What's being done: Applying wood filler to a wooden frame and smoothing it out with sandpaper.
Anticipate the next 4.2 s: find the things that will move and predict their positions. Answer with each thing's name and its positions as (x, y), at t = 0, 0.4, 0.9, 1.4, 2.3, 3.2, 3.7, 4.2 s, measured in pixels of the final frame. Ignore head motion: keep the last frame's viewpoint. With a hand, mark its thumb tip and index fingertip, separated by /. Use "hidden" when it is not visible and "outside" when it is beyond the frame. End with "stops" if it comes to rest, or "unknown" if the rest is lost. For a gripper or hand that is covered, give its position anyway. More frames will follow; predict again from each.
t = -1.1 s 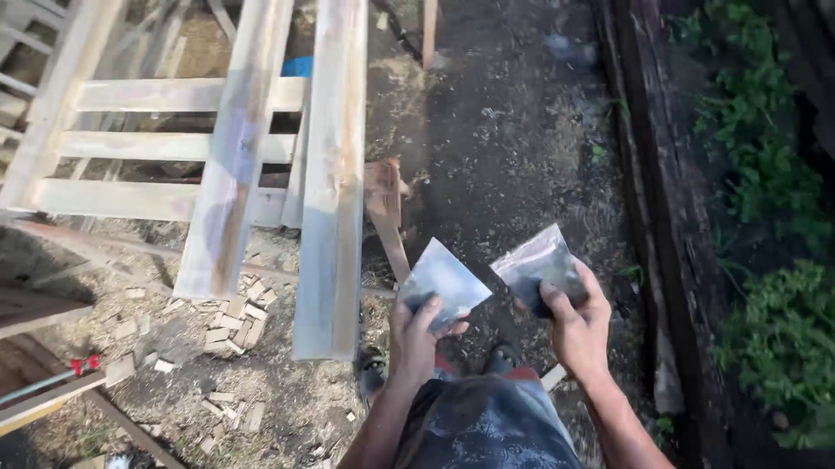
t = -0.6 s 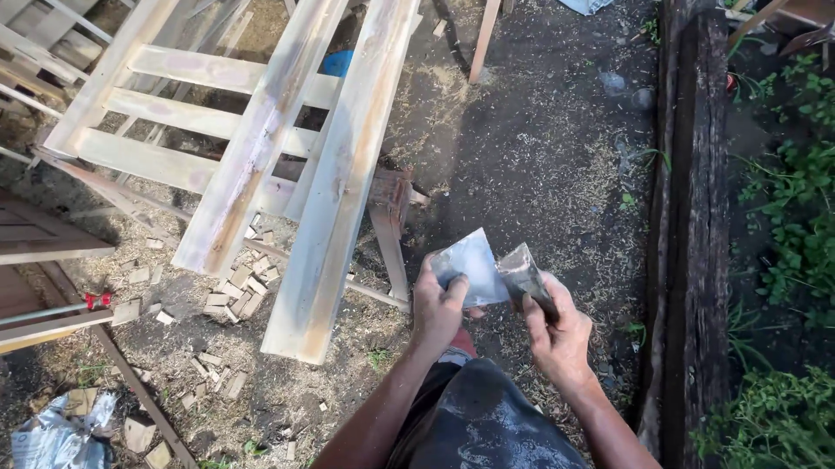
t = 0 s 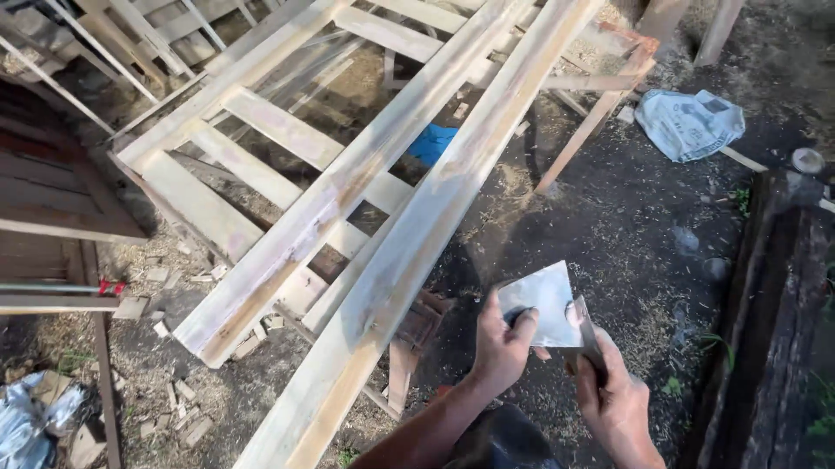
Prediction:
metal putty scraper with filler: (540, 306) (528, 172) (747, 102) outside outside outside outside outside
metal putty scraper with black grip: (586, 334) (656, 231) (764, 156) (816, 55) outside outside outside outside
left hand: (534, 314)/(527, 288) (528, 182)/(511, 161) (739, 104)/(728, 94) (827, 49)/(821, 41) outside outside outside outside
right hand: (581, 363)/(593, 326) (665, 240)/(673, 214) (759, 144)/(749, 145) (828, 69)/(813, 70) outside outside outside outside

